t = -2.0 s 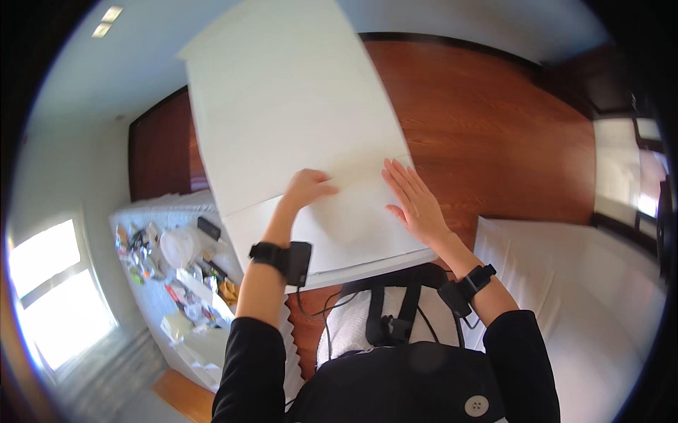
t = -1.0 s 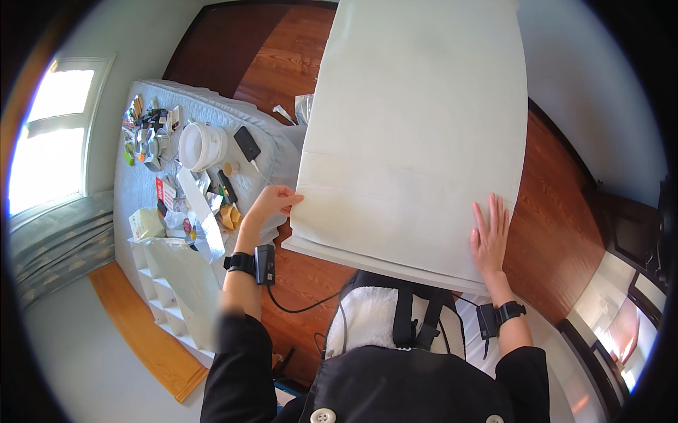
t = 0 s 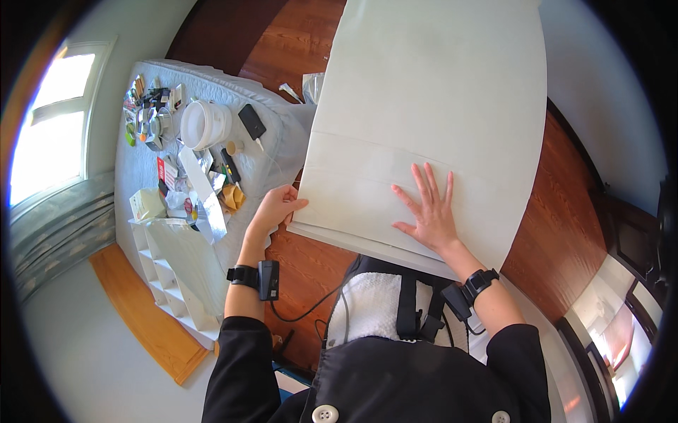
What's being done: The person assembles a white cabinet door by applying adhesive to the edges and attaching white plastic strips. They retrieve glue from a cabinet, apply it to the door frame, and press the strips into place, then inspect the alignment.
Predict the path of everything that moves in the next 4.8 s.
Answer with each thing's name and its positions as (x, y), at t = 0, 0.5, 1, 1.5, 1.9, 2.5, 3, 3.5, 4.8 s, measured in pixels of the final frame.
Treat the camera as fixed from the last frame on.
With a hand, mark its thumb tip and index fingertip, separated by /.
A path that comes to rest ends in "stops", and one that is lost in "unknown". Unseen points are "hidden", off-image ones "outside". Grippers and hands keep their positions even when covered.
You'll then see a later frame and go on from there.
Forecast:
foil sheet with cream backing: (403, 201) (408, 200) (411, 203) (412, 210) (508, 200) (642, 317) hidden (649, 311) outside
left hand: (305, 204)/(299, 205) (306, 214)/(295, 212) (291, 207)/(284, 211) (231, 236)/(238, 233) outside (549, 320)/(548, 304) (511, 307)/(506, 299) (522, 305)/(522, 291) outside
right hand: (398, 226)/(397, 185) (394, 240)/(392, 192) (484, 243)/(493, 214) (490, 245)/(494, 217) (473, 289)/(507, 240) (565, 316)/(559, 308) (554, 322)/(540, 316) (531, 337)/(523, 319) (570, 417)/outside

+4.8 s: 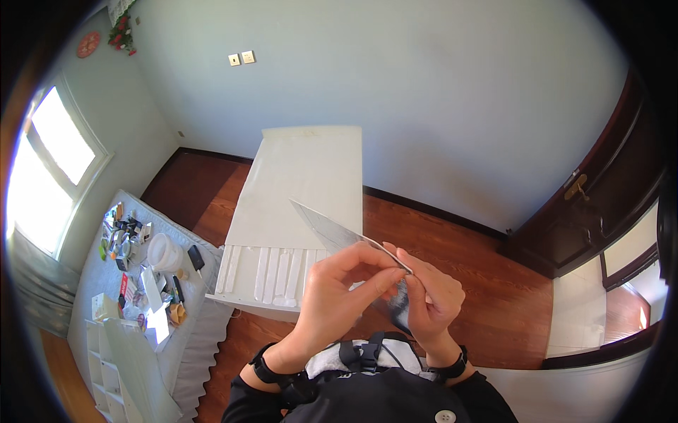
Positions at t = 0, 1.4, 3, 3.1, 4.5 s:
foil sheet with cream backing: (344, 238) (347, 256) (336, 259) stops
right hand: (406, 274)/(400, 252) (404, 278)/(402, 265) (402, 279)/(397, 266) stops

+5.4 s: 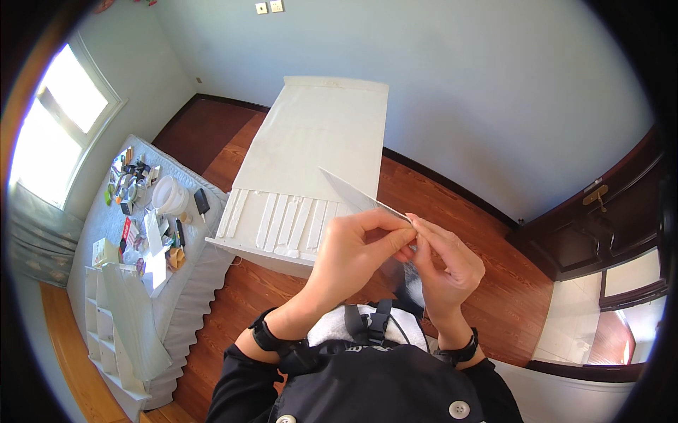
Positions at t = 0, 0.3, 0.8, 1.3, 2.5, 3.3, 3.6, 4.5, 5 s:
foil sheet with cream backing: (366, 204) (366, 198) (358, 194) (368, 186) (381, 184) (384, 183) (379, 183) (421, 161) (347, 84)
left hand: (407, 235)/(409, 237) (409, 232)/(413, 234) (406, 228)/(410, 226) (405, 221)/(408, 221) (415, 213)/(419, 211) (411, 215)/(414, 211) (414, 215)/(413, 209) (348, 205)/(330, 174) (270, 261)/(273, 263)
right hand: (419, 234)/(419, 218) (420, 232)/(419, 217) (419, 227)/(416, 213) (419, 220)/(416, 205) (427, 213)/(424, 201) (426, 211)/(424, 199) (427, 207)/(418, 201) (509, 111)/(494, 104) (456, 124)/(452, 125)

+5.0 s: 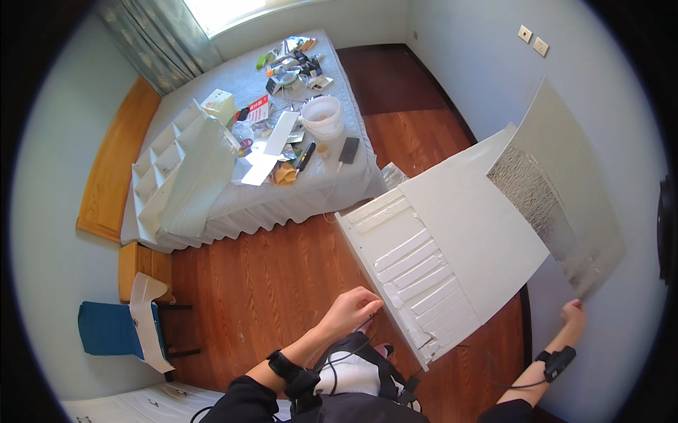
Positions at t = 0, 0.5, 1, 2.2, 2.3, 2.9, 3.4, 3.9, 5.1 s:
foil sheet with cream backing: (556, 196) (505, 202) (498, 217) hidden hidden hidden hidden hidden hidden
left hand: (381, 304)/(379, 303) (403, 386)/(397, 385) (430, 372)/(426, 366) (533, 356)/(532, 364) (535, 373)/(533, 380) (529, 396)/(528, 397) outside outside outside
right hand: (582, 311)/(579, 306) (512, 293)/(511, 289) (531, 346)/(525, 344) outside outside outside outside outside unknown

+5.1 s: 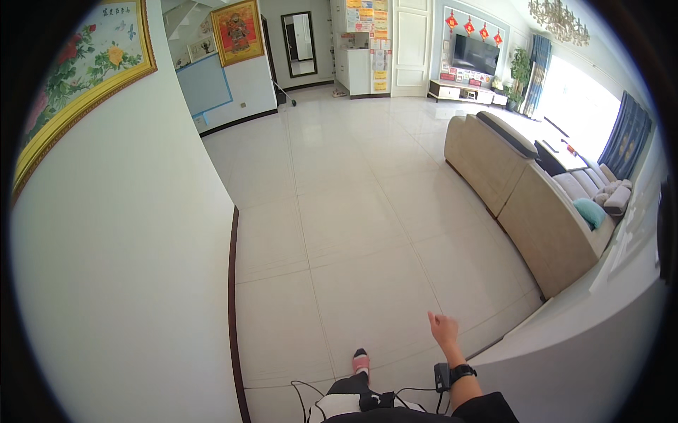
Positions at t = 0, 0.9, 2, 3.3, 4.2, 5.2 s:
white panelled cupboard door: (341, 16) (341, 16) (341, 16) (341, 16) (363, 22) (349, 23)
left hand: outside (281, 264)/(283, 264) (263, 160)/(267, 163) (290, 73)/(291, 74) (313, 62)/(314, 63) (343, 32)/(344, 32)
right hand: (432, 316)/(438, 328) (392, 169)/(395, 172) (325, 72)/(325, 78) (334, 43)/(335, 43) (346, 33)/(348, 33) (335, 33)/(333, 34)

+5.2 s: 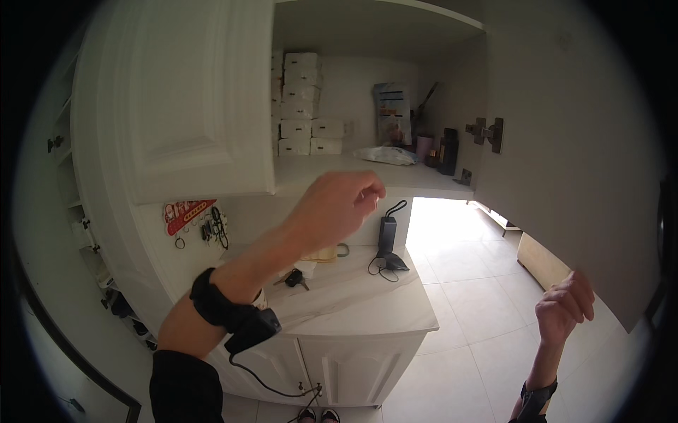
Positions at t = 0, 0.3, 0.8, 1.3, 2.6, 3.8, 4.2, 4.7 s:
white panelled cupboard door: (577, 148) (562, 152) (552, 142) (551, 147) (551, 147) (551, 147) (556, 164) (554, 159)
pale blue printed pouch: (392, 114) (404, 109) (391, 119) (379, 102) (361, 130) (361, 130) (361, 130) hidden
yellow and red glue tube: hidden hidden hidden hidden hidden (368, 93) (398, 83) (317, 336)
left hand: (374, 198)/(376, 195) (389, 131)/(397, 123) (376, 120)/(378, 115) (363, 94)/(368, 90) (370, 121)/(364, 118) (364, 79)/(355, 86) (384, 63)/(383, 66) (314, 314)/(312, 295)
right hand: (588, 271)/(591, 296) (589, 293)/(591, 317) (591, 308)/(586, 335) (589, 294)/(583, 337) (580, 285)/(580, 307) (579, 295)/(580, 321) (575, 304)/(575, 333) (477, 313)/(437, 325)

